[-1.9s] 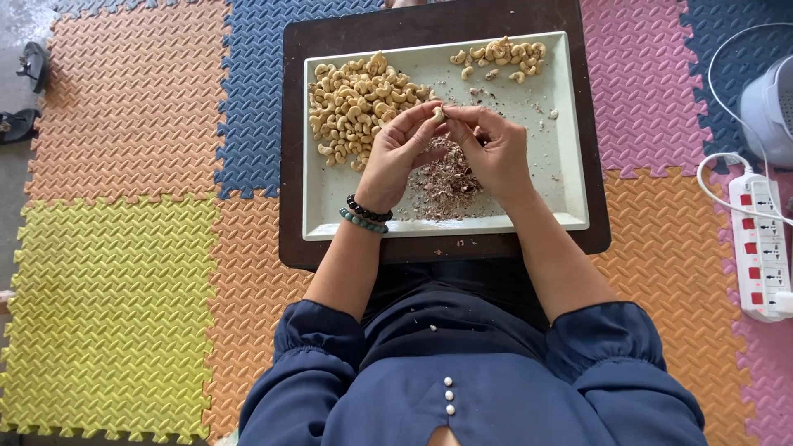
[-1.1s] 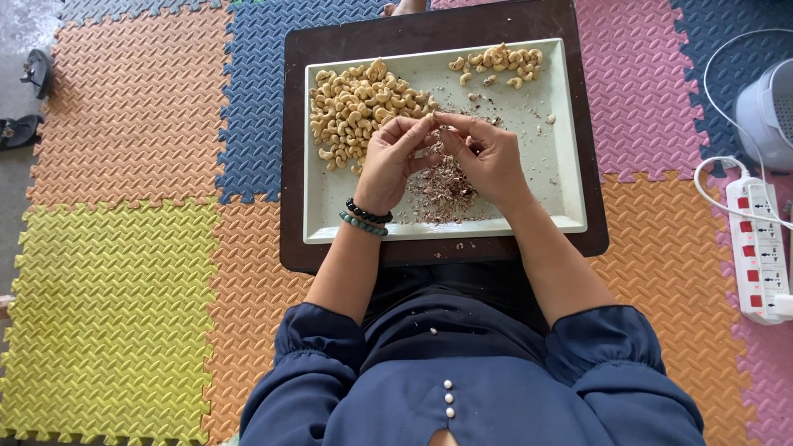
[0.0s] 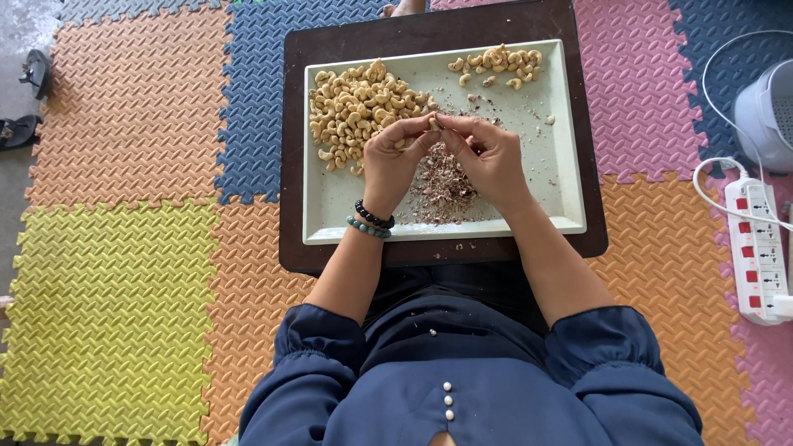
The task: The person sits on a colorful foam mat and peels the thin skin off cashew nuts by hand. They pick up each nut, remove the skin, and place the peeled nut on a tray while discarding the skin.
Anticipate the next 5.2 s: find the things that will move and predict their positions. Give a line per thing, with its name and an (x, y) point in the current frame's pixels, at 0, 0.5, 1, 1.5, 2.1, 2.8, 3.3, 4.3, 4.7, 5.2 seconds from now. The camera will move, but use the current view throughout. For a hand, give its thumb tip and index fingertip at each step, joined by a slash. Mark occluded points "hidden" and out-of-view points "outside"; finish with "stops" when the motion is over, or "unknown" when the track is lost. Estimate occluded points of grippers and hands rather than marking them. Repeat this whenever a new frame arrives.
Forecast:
small black-handled peeling knife: (476, 145) (476, 144) (479, 142) (573, 95) (488, 138) (480, 144) (500, 131) (478, 145) stops
left hand: (439, 133)/(431, 118) (439, 133)/(432, 117) (439, 132)/(437, 113) (402, 119)/(391, 98) (433, 129)/(435, 115) (434, 131)/(432, 106) (472, 167)/(475, 137) (439, 131)/(438, 107) (437, 132)/(434, 110) (436, 131)/(431, 109)
right hand: (441, 130)/(437, 117) (442, 127)/(438, 113) (447, 127)/(441, 111) (535, 77)/(536, 38) (444, 130)/(441, 90) (449, 134)/(444, 117) (482, 114)/(475, 102) (447, 134)/(444, 110) (444, 132)/(441, 115) (442, 130)/(439, 113)

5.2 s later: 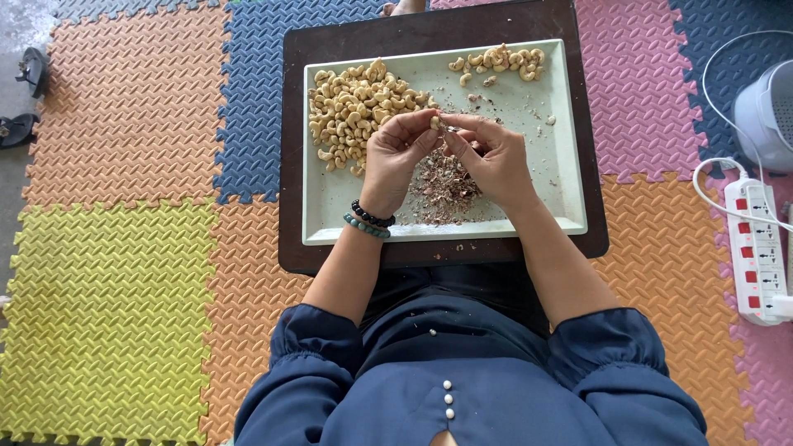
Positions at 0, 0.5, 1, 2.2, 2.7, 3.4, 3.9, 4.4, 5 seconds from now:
right hand: (442, 131)/(439, 114) (451, 128)/(442, 117) (445, 130)/(441, 119) (443, 138)/(442, 118) (443, 136)/(442, 115) (447, 134)/(440, 121) (446, 134)/(441, 120) (448, 130)/(441, 120) (458, 122)/(449, 115)

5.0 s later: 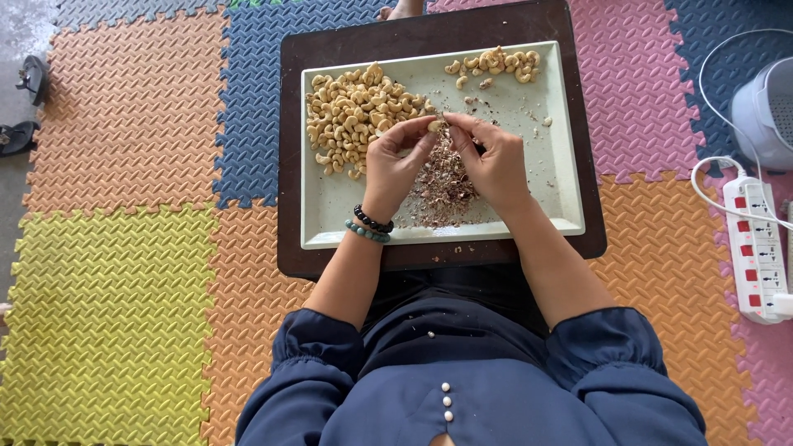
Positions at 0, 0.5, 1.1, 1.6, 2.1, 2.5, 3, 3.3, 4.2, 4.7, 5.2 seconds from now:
left hand: (438, 135)/(433, 119) (423, 126)/(425, 116) (420, 124)/(424, 121) (421, 126)/(424, 126) (423, 124)/(428, 122) (430, 128)/(430, 113) (433, 138)/(429, 114) stops
right hand: (454, 124)/(444, 117) (436, 133)/(433, 123) (432, 139)/(428, 128) (432, 136)/(427, 131) (433, 136)/(430, 126) (438, 134)/(436, 122) (437, 136)/(435, 123) (443, 133)/(436, 126) (441, 132)/(436, 117) (440, 131)/(433, 121) (440, 131)/(435, 123)

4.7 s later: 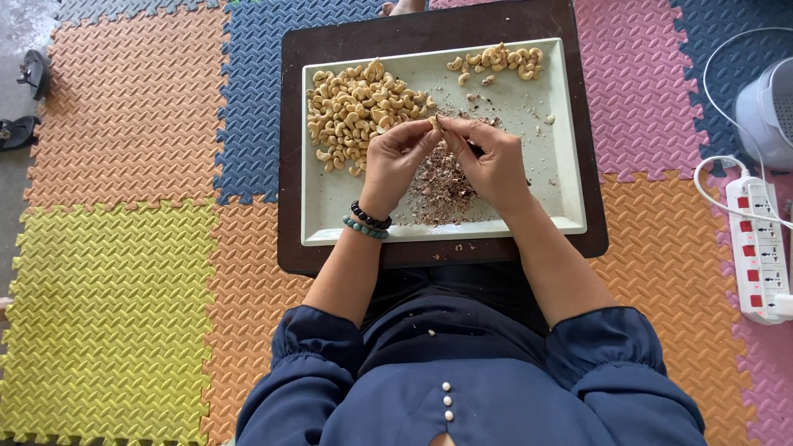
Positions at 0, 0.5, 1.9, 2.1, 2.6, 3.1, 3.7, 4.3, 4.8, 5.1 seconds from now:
small black-handled peeling knife: (478, 150) (479, 150) (534, 76) (492, 99) (477, 131) (470, 140) (470, 142) (471, 142) (477, 131) (474, 132)
cashew nut with skin flecks: (434, 123) (437, 123) (427, 105) hidden hidden hidden hidden hidden hidden hidden
cashew piece with brown skin: (488, 79) (488, 79) (486, 77) (454, 100) (421, 118) (425, 116) (428, 115) stops
left hand: (440, 131)/(436, 121) (440, 133)/(436, 120) (427, 131)/(424, 105) (434, 136)/(431, 109) (418, 125)/(423, 116) (426, 126)/(424, 107) (429, 128)/(429, 112) stops
right hand: (442, 128)/(435, 118) (442, 128)/(437, 120) (490, 82)/(476, 43) (454, 104)/(463, 56) (447, 117)/(440, 100) (433, 129)/(428, 113) (435, 126)/(426, 112) (435, 126)/(428, 112) (442, 115)/(436, 105) (438, 117)/(433, 110)

